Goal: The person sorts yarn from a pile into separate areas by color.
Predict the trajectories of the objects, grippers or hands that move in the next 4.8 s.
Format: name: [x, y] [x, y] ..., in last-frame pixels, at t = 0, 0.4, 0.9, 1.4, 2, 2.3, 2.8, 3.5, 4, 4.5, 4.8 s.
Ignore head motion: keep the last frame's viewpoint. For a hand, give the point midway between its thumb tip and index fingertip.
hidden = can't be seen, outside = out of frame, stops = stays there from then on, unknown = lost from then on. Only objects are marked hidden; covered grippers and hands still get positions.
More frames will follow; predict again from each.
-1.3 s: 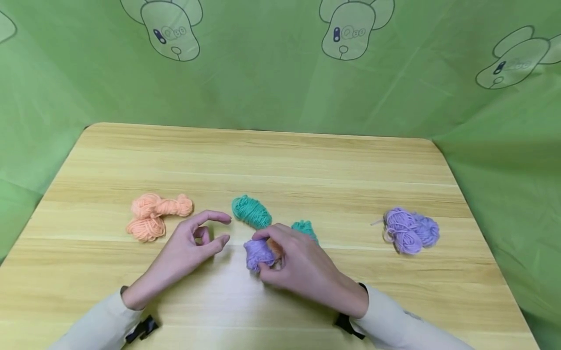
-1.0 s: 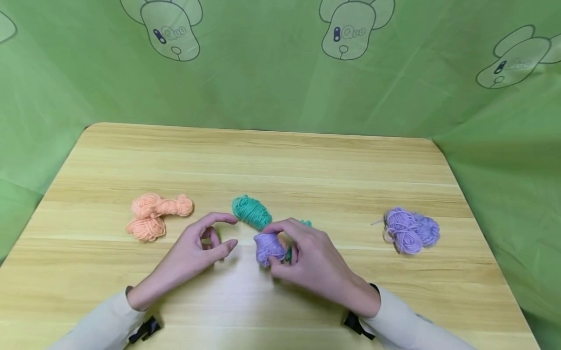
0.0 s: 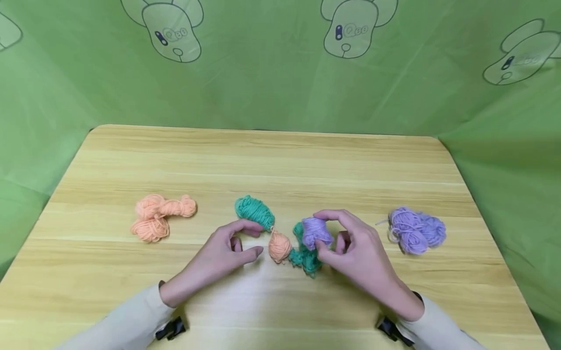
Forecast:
small purple yarn ball: [316, 233] [336, 228] [356, 224] [373, 221] [385, 222] [387, 223] [395, 222] [420, 222] [426, 221] [429, 220] [430, 219]
small peach yarn ball: [280, 247] [280, 247] [280, 247] [279, 252] [269, 255] stops
left hand: [277, 240] [286, 244] [293, 243] [294, 253] [283, 256] stops
right hand: [331, 231] [349, 228] [369, 222] [384, 221] [397, 221] [399, 221] [404, 219] [432, 217] [442, 217] [448, 214] [449, 212]

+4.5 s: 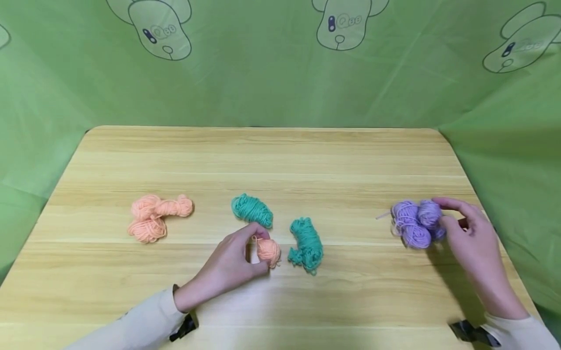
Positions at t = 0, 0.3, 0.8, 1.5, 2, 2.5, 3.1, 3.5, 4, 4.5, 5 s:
small peach yarn ball: [268, 252] [268, 251] [268, 251] [268, 251] [264, 249] [254, 243] [243, 236] [236, 234] [221, 228] [201, 223] [177, 218]
left hand: [283, 254] [283, 253] [283, 253] [283, 253] [278, 249] [267, 244] [257, 239] [250, 236] [234, 231] [213, 224] [190, 221]
right hand: [449, 207] [450, 206] [447, 203] [446, 210] [447, 205] [450, 203] [410, 205] [385, 208] [360, 217] [344, 228] [332, 236]

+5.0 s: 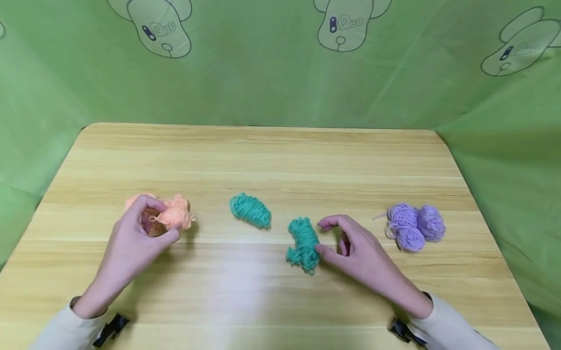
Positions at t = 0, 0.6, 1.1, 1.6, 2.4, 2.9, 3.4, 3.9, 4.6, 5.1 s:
small peach yarn ball: [175, 217] [164, 220] [167, 225] stops
loose teal yarn bundle: [304, 244] [303, 245] [303, 244] [303, 245] [304, 244] [305, 237] [305, 207] [299, 183] [295, 165] [294, 160]
left hand: [189, 220] [178, 222] [182, 226] [184, 229] [191, 220] [219, 217] [237, 211] [246, 202] [256, 204] [257, 209]
right hand: [330, 236] [319, 242] [316, 242] [320, 244] [321, 242] [323, 234] [325, 204] [320, 180] [316, 160] [315, 155]

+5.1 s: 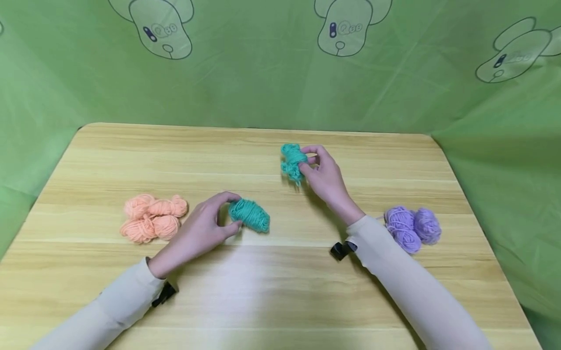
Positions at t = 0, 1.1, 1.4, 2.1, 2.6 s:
oval teal yarn skein: [250, 215] [254, 221] [256, 219] [250, 197] [252, 181]
left hand: [255, 211] [259, 217] [257, 220] [252, 203] [256, 189]
right hand: [314, 158] [317, 159] [325, 151] [340, 185] [347, 213]

